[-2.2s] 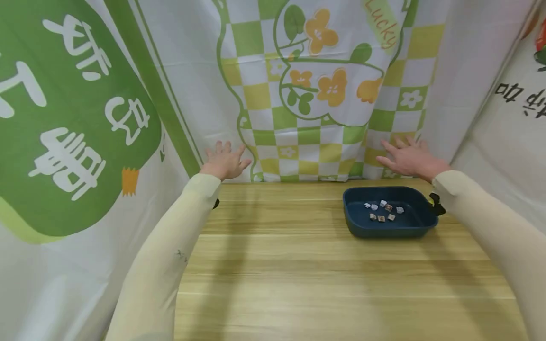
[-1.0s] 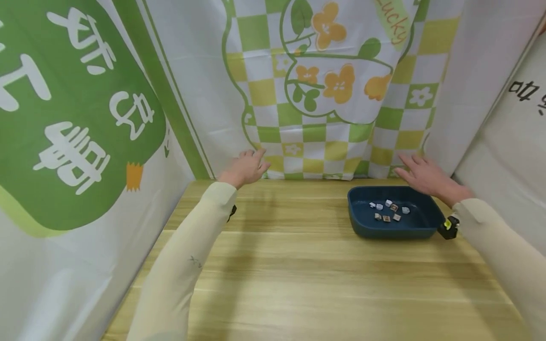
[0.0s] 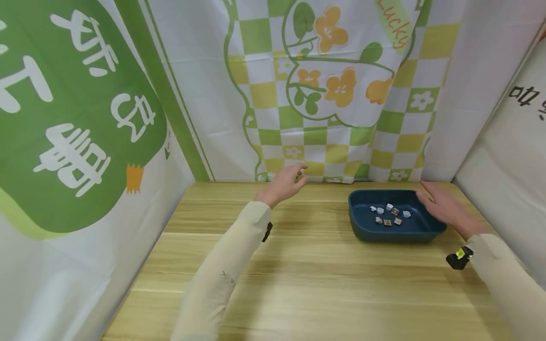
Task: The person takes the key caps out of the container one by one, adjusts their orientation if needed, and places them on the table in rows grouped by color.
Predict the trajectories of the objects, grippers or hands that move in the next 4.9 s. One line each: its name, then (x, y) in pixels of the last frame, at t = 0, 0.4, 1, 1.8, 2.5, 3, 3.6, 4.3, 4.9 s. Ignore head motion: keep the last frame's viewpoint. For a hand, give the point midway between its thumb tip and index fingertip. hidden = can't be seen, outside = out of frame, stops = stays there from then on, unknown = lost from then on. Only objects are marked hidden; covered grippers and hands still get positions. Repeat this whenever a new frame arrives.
pale pink keycap: (379, 220) (379, 220) (379, 220) (379, 220) hidden hidden (385, 214) (380, 201) (358, 196)
left hand: (301, 172) (317, 181) (347, 191) (374, 204) (374, 213) (372, 216) (378, 213) (373, 200) (351, 195)
right hand: (407, 186) (410, 191) (415, 193) stops

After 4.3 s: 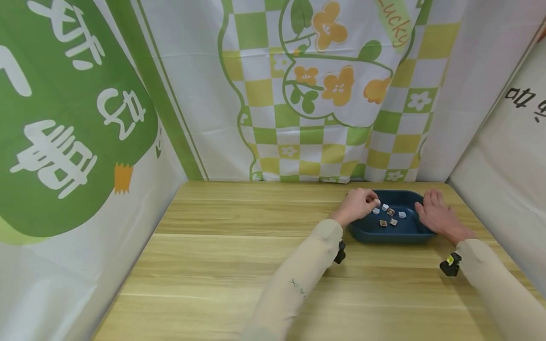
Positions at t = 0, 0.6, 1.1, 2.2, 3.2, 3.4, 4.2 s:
pale pink keycap: (377, 202) (355, 197) (338, 196) (300, 202) (276, 214) (272, 217) (269, 222)
left hand: (369, 201) (347, 196) (332, 194) (293, 203) (270, 214) (266, 216) (263, 221)

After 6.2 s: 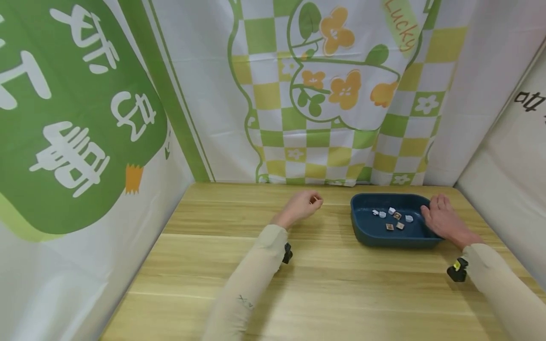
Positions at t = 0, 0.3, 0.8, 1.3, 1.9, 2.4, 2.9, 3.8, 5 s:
left hand: (314, 201) (326, 198) (350, 201) (371, 207) (386, 216) (386, 219) (383, 221) (382, 225) (386, 226)

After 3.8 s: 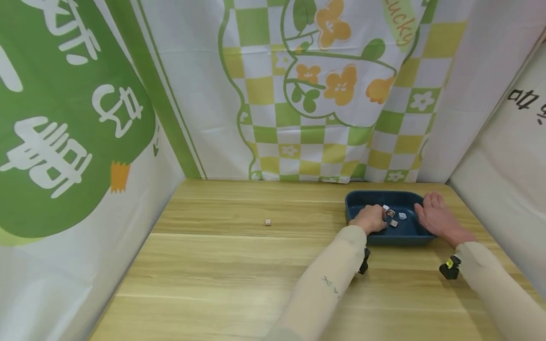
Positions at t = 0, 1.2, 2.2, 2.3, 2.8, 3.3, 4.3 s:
pale pink keycap: hidden hidden (391, 214) (390, 213) (381, 204) (372, 202) (347, 200)
left hand: (376, 223) (380, 224) (381, 215) (380, 214) (372, 206) (363, 201) (339, 199)

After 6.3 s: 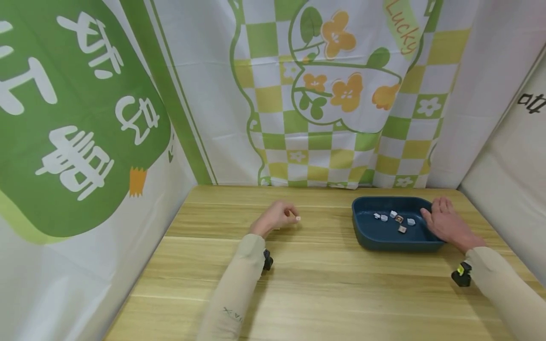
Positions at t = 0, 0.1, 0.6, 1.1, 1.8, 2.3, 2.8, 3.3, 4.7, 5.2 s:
pale pink keycap: (298, 219) (297, 220) (292, 224) (289, 226) stops
left hand: (291, 217) (290, 218) (285, 223) (283, 227) (285, 211) (293, 205) (312, 206) (331, 206) (386, 214) (392, 218)

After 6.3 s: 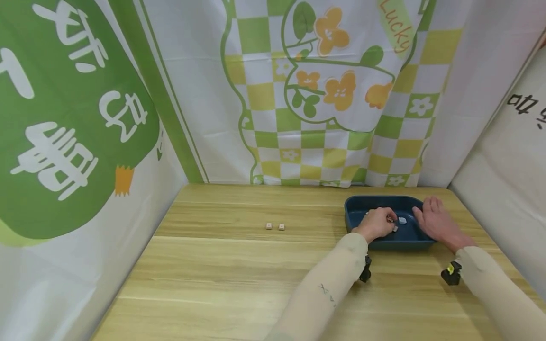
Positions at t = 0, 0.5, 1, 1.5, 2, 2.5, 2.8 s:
pale pink keycap: (395, 228) (394, 228) (394, 229) (394, 229) (396, 229) (398, 217) (393, 212)
left hand: (386, 223) (384, 226) (385, 227) (385, 230) (387, 229) (389, 216) (384, 210)

